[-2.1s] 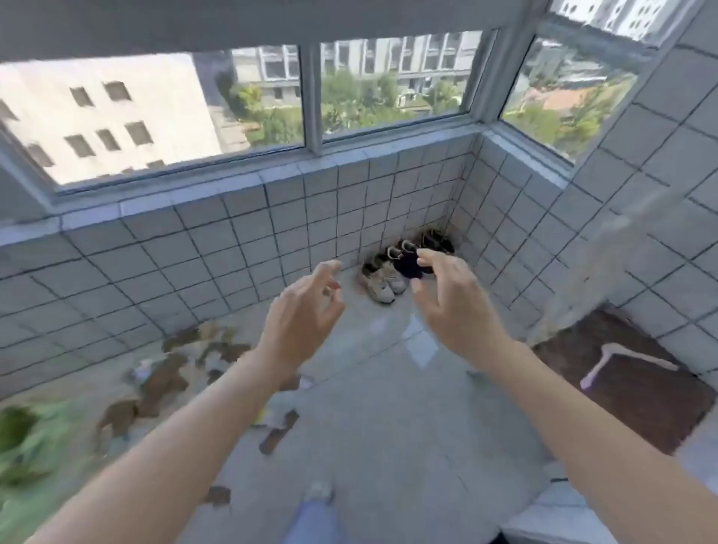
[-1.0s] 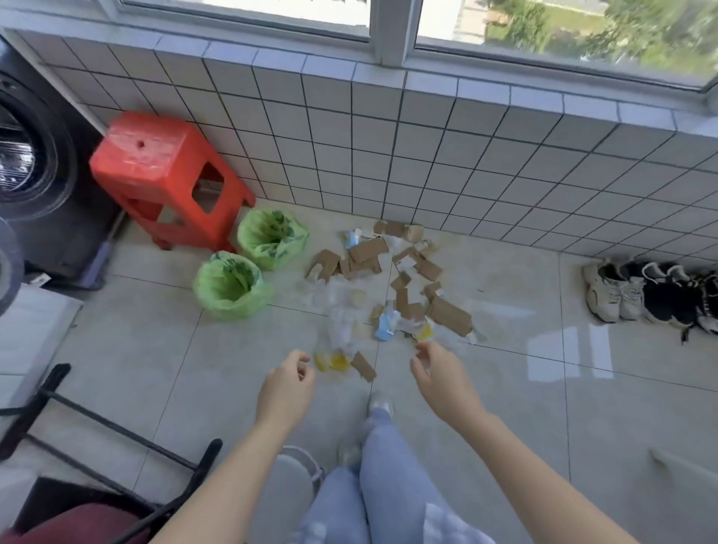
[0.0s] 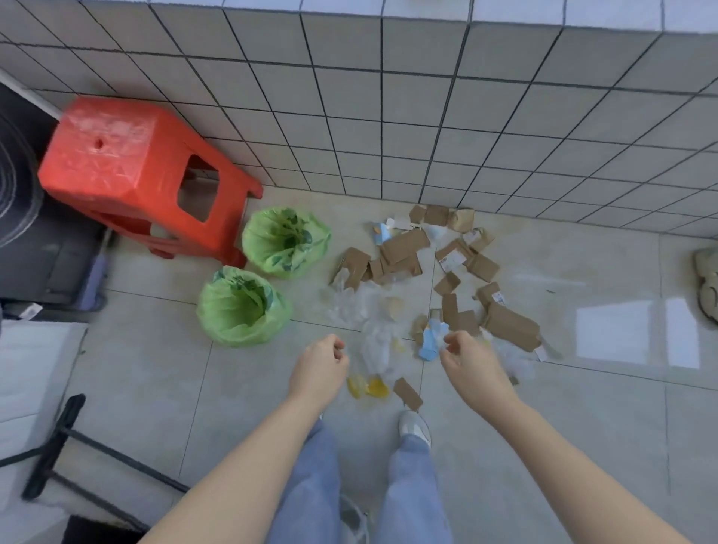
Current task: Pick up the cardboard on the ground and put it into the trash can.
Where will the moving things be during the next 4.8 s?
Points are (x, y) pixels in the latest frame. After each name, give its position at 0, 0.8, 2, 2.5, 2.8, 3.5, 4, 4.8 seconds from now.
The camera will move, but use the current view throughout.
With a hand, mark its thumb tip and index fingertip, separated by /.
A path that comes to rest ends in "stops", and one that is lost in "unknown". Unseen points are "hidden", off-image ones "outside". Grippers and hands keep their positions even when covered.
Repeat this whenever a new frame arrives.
flattened beige paper cup: (393, 306) (393, 306) (383, 314) (374, 293) (356, 273) (355, 270) (358, 262) (338, 271)
taped brown cardboard piece: (352, 268) (352, 268) (352, 268) (352, 268) (352, 268) (360, 277) (353, 272) (338, 287)
crushed beige paper cup: (420, 329) (420, 329) (418, 332) (420, 320) (434, 311) (422, 306) (400, 296) (375, 306)
creased brown cardboard panel: (451, 311) (451, 311) (451, 311) (451, 311) (451, 311) (434, 328) (410, 311) (378, 318)
left hand: (339, 353)/(342, 349) (376, 335)/(382, 330) (389, 317)/(380, 309) (365, 294)/(361, 299) (354, 271)/(350, 275) (353, 268)/(352, 269) (354, 261)/(352, 255) (332, 273)/(328, 265)
right hand: (445, 347)/(448, 338) (410, 338)/(414, 334) (413, 337)/(427, 332) (414, 322)/(433, 319) (425, 309)/(448, 312) (413, 305)/(432, 295) (393, 296)/(404, 296) (369, 308)/(375, 301)

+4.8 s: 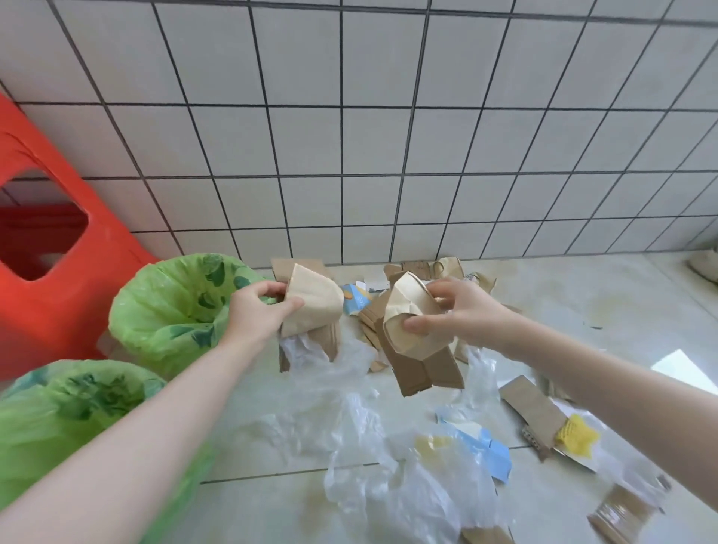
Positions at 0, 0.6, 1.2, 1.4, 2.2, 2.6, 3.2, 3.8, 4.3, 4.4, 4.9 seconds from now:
flattened beige paper cup: (311, 301) (319, 321) (235, 317) (210, 326) outside (2, 432) (131, 437) (166, 479) hidden hidden hidden
taped brown cardboard piece: (314, 334) (312, 366) (244, 361) (214, 372) outside (20, 483) (116, 411) (151, 420) stops
crushed beige paper cup: (413, 317) (374, 356) (372, 367) (352, 361) (83, 321) (86, 339) (164, 425) (149, 455) hidden hidden hidden
creased brown cardboard panel: (420, 359) (339, 482) (294, 491) (209, 516) outside outside outside hidden hidden hidden hidden
left hand: (301, 300)/(291, 289) (308, 320)/(299, 316) (224, 320)/(211, 317) (193, 328)/(180, 322) outside outside (121, 458)/(98, 475) (114, 469)/(112, 469) (235, 420)/(245, 404) (281, 425)/(290, 411) (429, 486)/(433, 479)
right hand: (403, 323)/(407, 312) (365, 360)/(366, 353) (357, 374)/(367, 365) (338, 369)/(348, 359) (46, 341)/(103, 308) (54, 347)/(103, 335) (184, 410)/(160, 391) (181, 417)/(164, 399) (314, 411)/(306, 393) (368, 424)/(359, 407) (526, 526)/(518, 513)

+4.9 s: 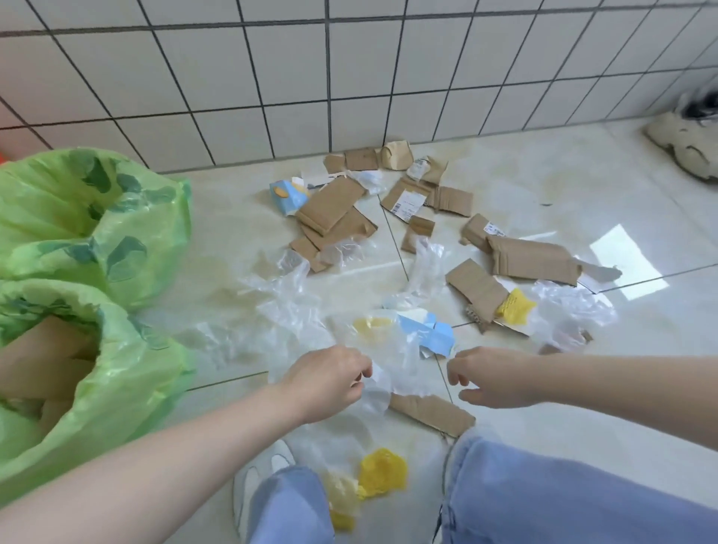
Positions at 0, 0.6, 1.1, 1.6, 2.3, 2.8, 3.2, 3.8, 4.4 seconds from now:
corrugated cardboard strip: (432, 414) (434, 412) (431, 413) (433, 361) (435, 341) (431, 338) (423, 349) stops
folded brown cardboard piece: (478, 288) (478, 288) (467, 289) (466, 283) (511, 342) (492, 337) (481, 337) (480, 313) (462, 320)
left hand: (365, 371)/(371, 364) (409, 422)/(413, 379) (382, 434)/(404, 414) (413, 382)/(424, 343) (413, 355)/(423, 329) (410, 362)/(420, 331) (407, 375)/(411, 343) (419, 363)/(420, 337) (419, 365)/(416, 341)
right hand: (458, 390)/(452, 381) (478, 334)/(486, 314) (475, 328)/(466, 293) (493, 293)/(486, 284) (523, 343)/(525, 354) (506, 333)/(510, 338) (491, 330)/(496, 326) (491, 316)/(497, 309) (477, 321)/(480, 316)

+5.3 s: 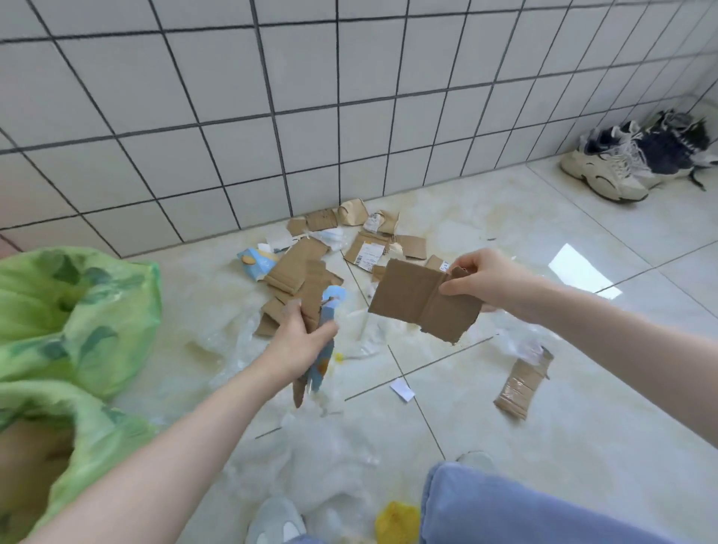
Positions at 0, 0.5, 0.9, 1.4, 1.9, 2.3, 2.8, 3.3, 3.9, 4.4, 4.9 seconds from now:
corrugated cardboard strip: (310, 320) outside outside outside outside outside outside outside hidden hidden hidden
flattened blue carton: (324, 337) (8, 408) outside outside outside outside outside outside hidden hidden hidden
folded brown cardboard piece: (426, 299) (144, 360) outside outside outside outside (15, 534) hidden hidden hidden hidden
left hand: (335, 319)/(314, 320) outside/(25, 361) outside outside outside outside (15, 465)/(2, 447) (195, 330)/(200, 322) (281, 317)/(279, 305) (293, 314)/(271, 296) (272, 304)/(265, 290)
right hand: (440, 288)/(446, 288) (163, 320)/(166, 314) outside outside outside (3, 461)/outside (164, 353)/(161, 344) (304, 294)/(304, 293) (351, 295)/(355, 288) (331, 275)/(337, 272) (319, 282)/(333, 275)

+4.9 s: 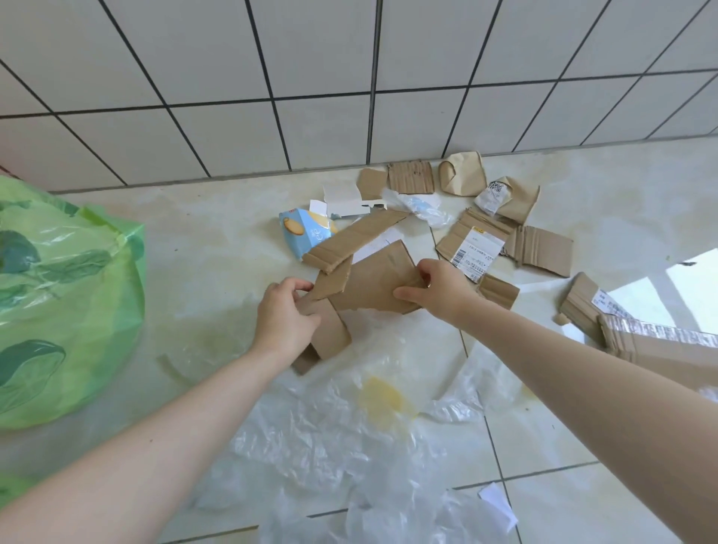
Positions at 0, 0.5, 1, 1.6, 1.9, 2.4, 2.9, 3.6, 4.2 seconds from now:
small corrugated cardboard scrap: (304, 359) (323, 348) (334, 338) (334, 275) (344, 276) (354, 270) (358, 267) (401, 255) (389, 229)
small flat cardboard strip: (326, 328) (337, 258) (337, 258) (337, 258) hidden hidden hidden (414, 254) (401, 241)
large brown cardboard sheet: (370, 280) (442, 251) (479, 288) (490, 257) (487, 250) (488, 248) (486, 280) (489, 295) (479, 294)
long brown cardboard piece: (355, 239) (359, 239) (359, 239) (359, 239) (357, 235) (358, 229) (364, 227) (364, 228) (356, 238)
left hand: (319, 311)/(312, 286) (322, 335)/(308, 317) (336, 346)/(322, 310) (332, 276)/(325, 277) (342, 274)/(334, 272) (349, 269)/(343, 266) (362, 269)/(346, 267) (414, 248)/(402, 249) (404, 228)/(400, 233)
right hand: (397, 291)/(423, 289) (479, 251)/(482, 244) (517, 286)/(518, 283) (527, 258)/(532, 251) (525, 258)/(522, 242) (525, 253)/(535, 242) (523, 281)/(531, 269) (525, 291)/(527, 276) (516, 290)/(515, 276)

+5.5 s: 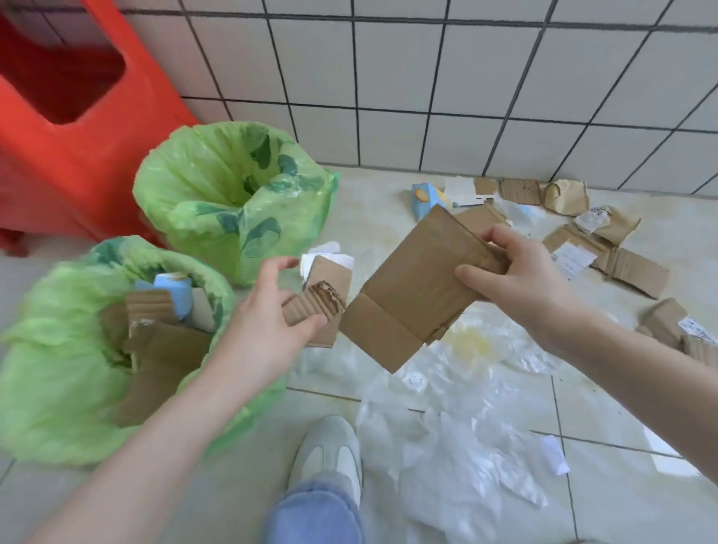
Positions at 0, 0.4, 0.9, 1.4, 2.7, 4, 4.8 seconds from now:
small corrugated cardboard scrap: (313, 305) (121, 304) (77, 341) hidden hidden hidden hidden
small flat cardboard strip: (328, 292) (138, 267) hidden hidden hidden hidden hidden
large brown cardboard sheet: (422, 287) (275, 245) (130, 302) (134, 338) hidden hidden hidden
blue carton end with biscuit picture: (427, 200) (427, 200) (427, 200) (427, 200) (427, 200) (442, 206) (412, 238)
cardboard piece with white shipping label: (572, 252) (572, 252) (572, 252) (572, 252) (572, 252) (562, 259) (553, 293)
left hand: (328, 314)/(304, 264) (147, 303)/(121, 272) (84, 355)/(70, 330) (132, 355)/(78, 301) (408, 275)/(415, 278) (442, 218)/(441, 186) (419, 225)/(409, 222)
right hand: (460, 269)/(459, 253) (335, 224)/(328, 208) (167, 255)/(156, 240) (173, 317)/(155, 313) (516, 308)/(508, 312) (540, 271)/(557, 259) (556, 264)/(558, 263)

